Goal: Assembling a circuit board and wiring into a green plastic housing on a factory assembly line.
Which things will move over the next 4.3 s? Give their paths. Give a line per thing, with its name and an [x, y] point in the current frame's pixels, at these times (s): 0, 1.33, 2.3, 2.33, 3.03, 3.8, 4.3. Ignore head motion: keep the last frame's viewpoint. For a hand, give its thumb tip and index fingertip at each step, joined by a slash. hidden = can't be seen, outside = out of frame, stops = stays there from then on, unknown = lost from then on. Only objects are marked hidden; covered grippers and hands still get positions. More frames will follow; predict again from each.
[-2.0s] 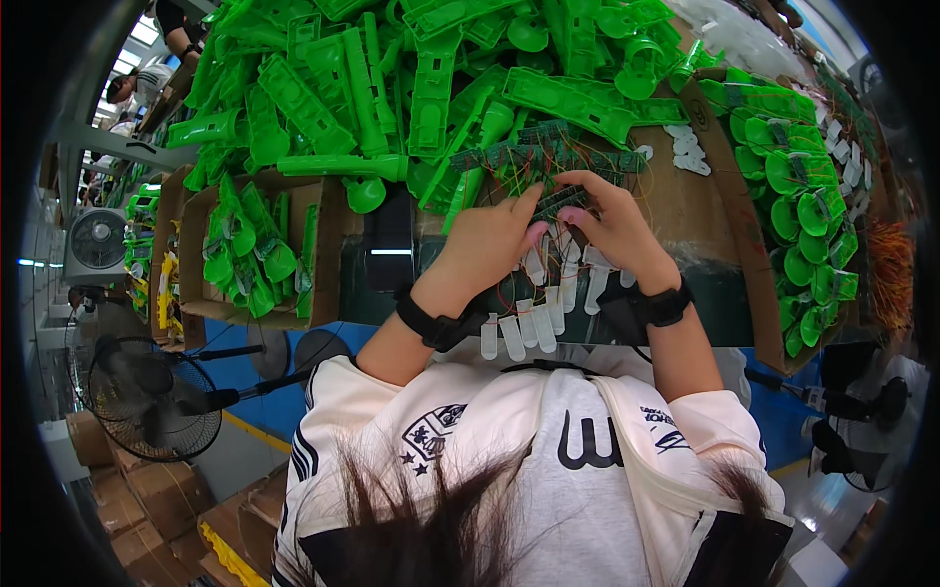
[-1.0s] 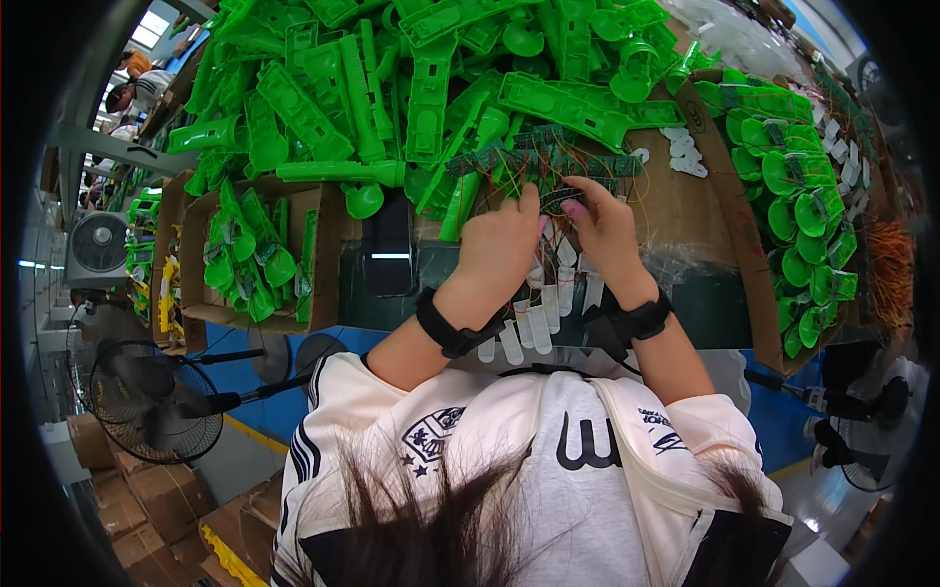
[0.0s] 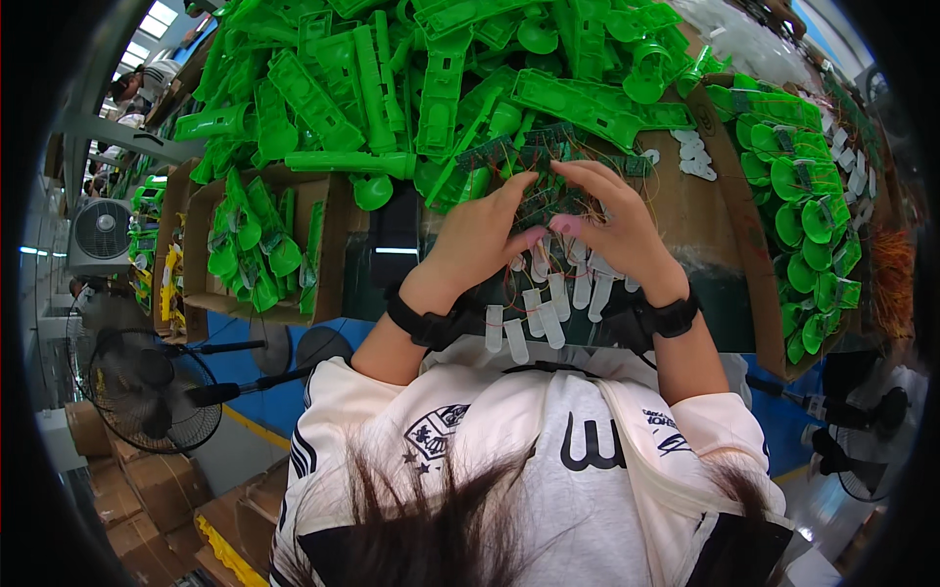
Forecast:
left hand: [540, 234]/[530, 178] [536, 231]/[512, 191] [529, 226]/[518, 189] [529, 227]/[519, 190] [528, 195]/[522, 180] [517, 192]/[506, 170] [510, 224]/[503, 206]
right hand: [573, 203]/[569, 166] [563, 214]/[570, 170] [560, 203]/[579, 187] [563, 197]/[580, 178] [558, 182]/[573, 171] [538, 181]/[541, 162] [565, 210]/[565, 184]

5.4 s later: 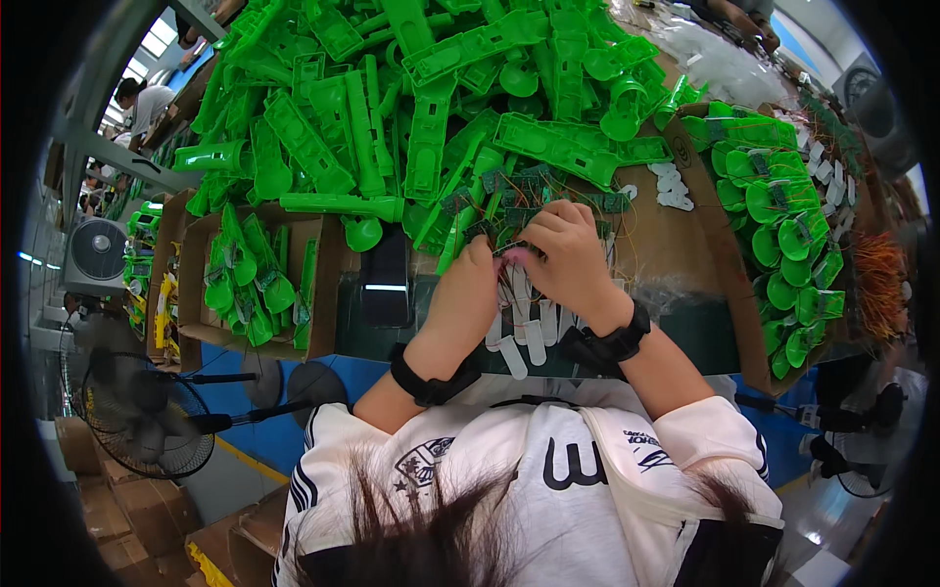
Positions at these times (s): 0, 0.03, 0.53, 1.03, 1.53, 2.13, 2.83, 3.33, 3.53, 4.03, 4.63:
green plastic housing half: [555, 147] [555, 147] [555, 147] [549, 142] [553, 150] [502, 154] [511, 182] [528, 189] [536, 205] stops
white oval switch cover: hidden hidden hidden hidden hidden hidden [641, 197] [597, 182] [584, 206] [596, 208] [618, 201]
left hand: [496, 263]/[482, 243] [496, 262]/[482, 243] [465, 233]/[450, 224] [526, 159]/[540, 179] [492, 154]/[516, 183] [534, 172]/[529, 138] [490, 175]/[519, 139] [514, 191]/[528, 138] [528, 196]/[548, 146] [525, 184]/[545, 154] [528, 185]/[552, 159]
right hand: [520, 255]/[530, 244] [518, 254]/[528, 244] [587, 192]/[586, 169] [580, 153]/[575, 141] [593, 157]/[589, 144] [551, 164]/[543, 150] [644, 206]/[634, 187] [618, 198]/[610, 172] [596, 212]/[597, 177] [598, 238]/[607, 230] [624, 208]/[620, 182]

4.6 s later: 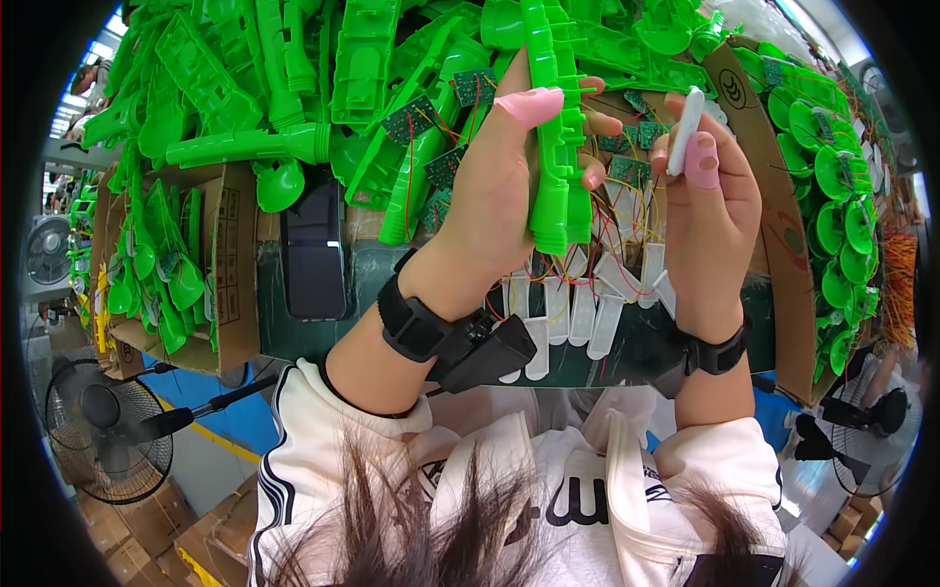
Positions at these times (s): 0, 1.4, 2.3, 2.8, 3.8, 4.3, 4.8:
green plastic housing half: [557, 120] [602, 133] [608, 126] [467, 70] [486, 54] [510, 58] [515, 70]
white oval switch cover: [684, 132] [647, 160] [617, 171] [426, 61] [493, 101] [547, 144] [542, 134]
small circuit board with wires and white tab: hidden hidden hidden [651, 137] [821, 95] [652, 129] [647, 127]
left hand: [543, 84]/[577, 56] [602, 125]/[600, 61] [616, 183]/[587, 53] [410, 63]/outside [579, 97]/[559, 52] [630, 159]/[583, 73] [620, 147]/[576, 79]
right hand: [701, 144]/[683, 104] [656, 157]/[653, 111] [623, 178]/[628, 140] [726, 130]/[696, 121] [830, 120]/[832, 77] [675, 136]/[656, 105] [670, 134]/[649, 128]

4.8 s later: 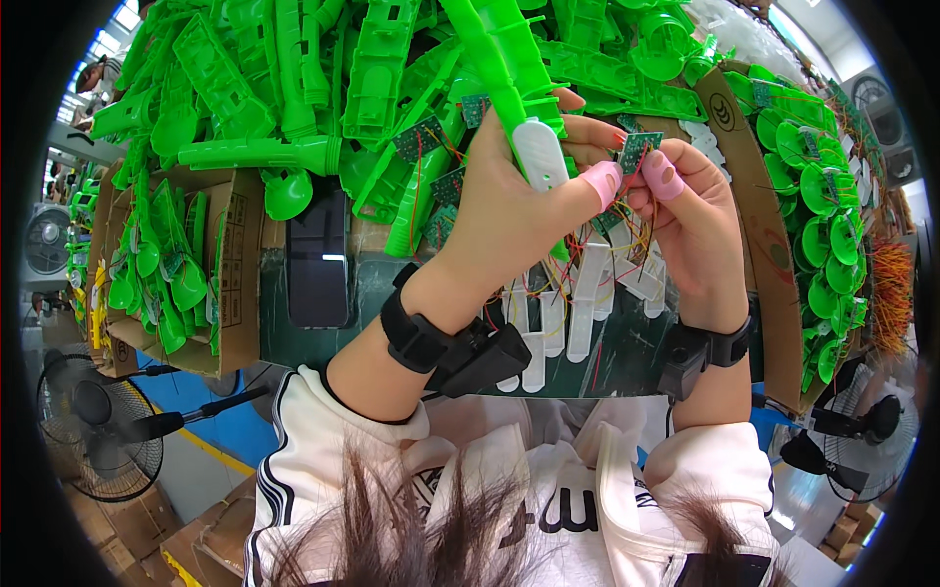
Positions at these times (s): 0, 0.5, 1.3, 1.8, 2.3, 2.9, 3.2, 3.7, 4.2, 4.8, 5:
green plastic housing half: [517, 95] [509, 98] [543, 101] [576, 107] [614, 100] [624, 116] [622, 115] [610, 116] stops
white oval switch cover: [540, 157] [540, 159] [567, 131] [591, 141] [585, 129] [581, 137] [580, 138] [571, 141] [577, 143] stops
small circuit board with wires and white tab: [637, 151] [630, 150] [623, 164] [623, 160] [611, 163] [614, 166] [615, 167] [603, 168] stops
left hand: [612, 169]/[573, 105] [600, 166]/[555, 106] [532, 105]/[586, 100] [573, 144]/[575, 78] [570, 136]/[559, 69] [575, 145]/[563, 76] [577, 150]/[564, 72] [565, 150]/[547, 78] [597, 165]/[562, 81] [609, 182]/[568, 79] [611, 185]/[576, 83]
right hand: [659, 157]/[640, 151] [649, 157]/[636, 151] [656, 159]/[631, 152] [651, 163]/[628, 160] [640, 174]/[631, 175] [640, 172]/[639, 187] [633, 177]/[637, 186] [622, 176]/[631, 185] [623, 179]/[626, 185] [639, 177]/[631, 181] [634, 175]/[627, 182]

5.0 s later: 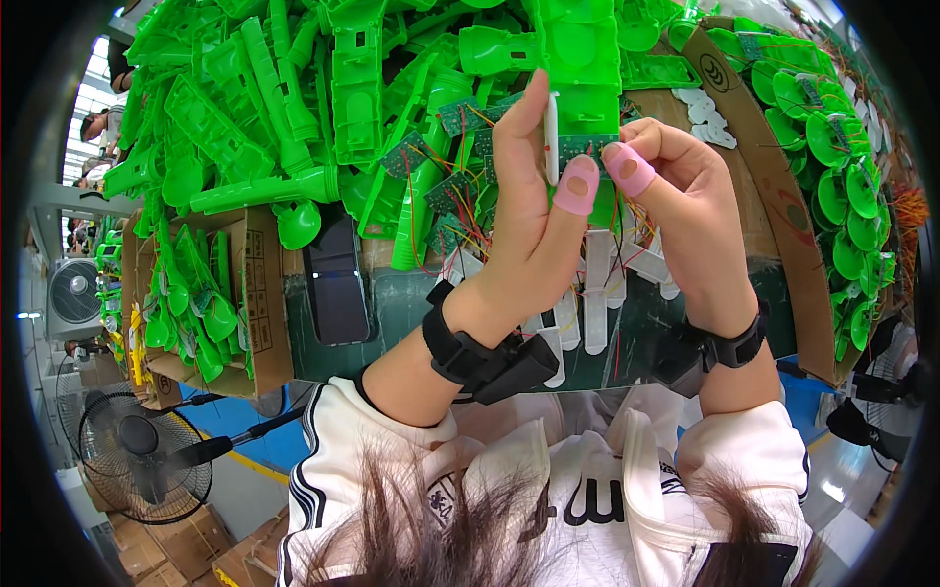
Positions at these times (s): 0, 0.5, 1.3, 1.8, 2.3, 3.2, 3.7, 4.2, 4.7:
green plastic housing half: [583, 100] [600, 96] [593, 95] [601, 106] [599, 98] [673, 107] [629, 97] [602, 110] [395, 123]
white oval switch cover: [552, 138] [562, 130] [557, 138] [564, 150] [561, 146] [590, 160] [576, 137] [580, 131] [412, 143]
small circuit board with wires and white tab: [586, 154] [595, 150] [591, 155] [598, 167] [597, 159] [616, 176] [610, 155] [616, 153] [441, 133]
left hand: [591, 171]/[539, 74] [584, 161]/[548, 74] [578, 158]/[563, 83] [602, 175]/[574, 88] [601, 175]/[571, 85] [603, 190]/[601, 111] [607, 172]/[591, 94] [502, 101]/[549, 87] [327, 128]/[376, 71]
right hand: [616, 156]/[613, 165] [619, 150]/[612, 116] [620, 164]/[612, 114] [621, 172]/[610, 131] [621, 164]/[609, 121] [631, 173]/[654, 116] [643, 159]/[638, 94] [655, 134]/[606, 108] [618, 241]/[574, 175]

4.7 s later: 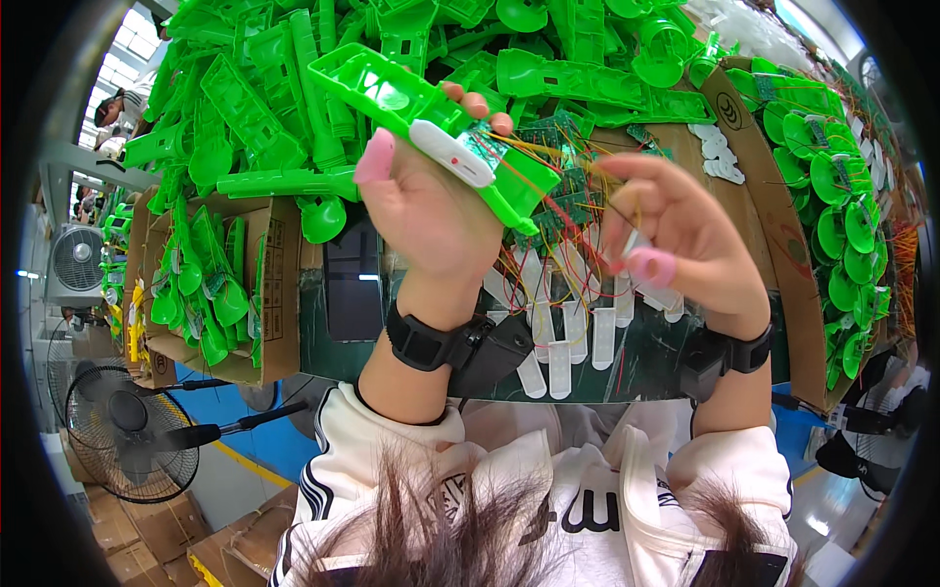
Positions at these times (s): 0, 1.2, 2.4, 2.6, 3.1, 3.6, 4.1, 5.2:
green plastic housing half: [438, 132] [625, 197] [643, 210] [568, 195] [248, 269] stops
white oval switch cover: [452, 153] [587, 269] [552, 224] [545, 216] [250, 260] stops
small circuit board with wires and white tab: [483, 147] [605, 263] [613, 264] [567, 243] hidden hidden hidden hidden
green plastic housing half: [662, 51] [662, 51] [662, 51] [662, 51] [662, 51] [662, 51] [666, 51] [621, 120]
left hand: [377, 127]/[428, 81] [631, 228]/[650, 160] [633, 190]/[662, 205] [517, 161]/[584, 148] [170, 269]/[160, 245] [410, 233]/[407, 231] [527, 158]/[517, 184] [538, 139]/[621, 151]
right hand: [635, 261]/[599, 199] [706, 155]/[682, 128] [742, 141]/[721, 127] [751, 143]/[721, 162] [724, 132]/[701, 157] [733, 135]/[692, 163] [653, 84]/[651, 55] [663, 177]/[673, 172]

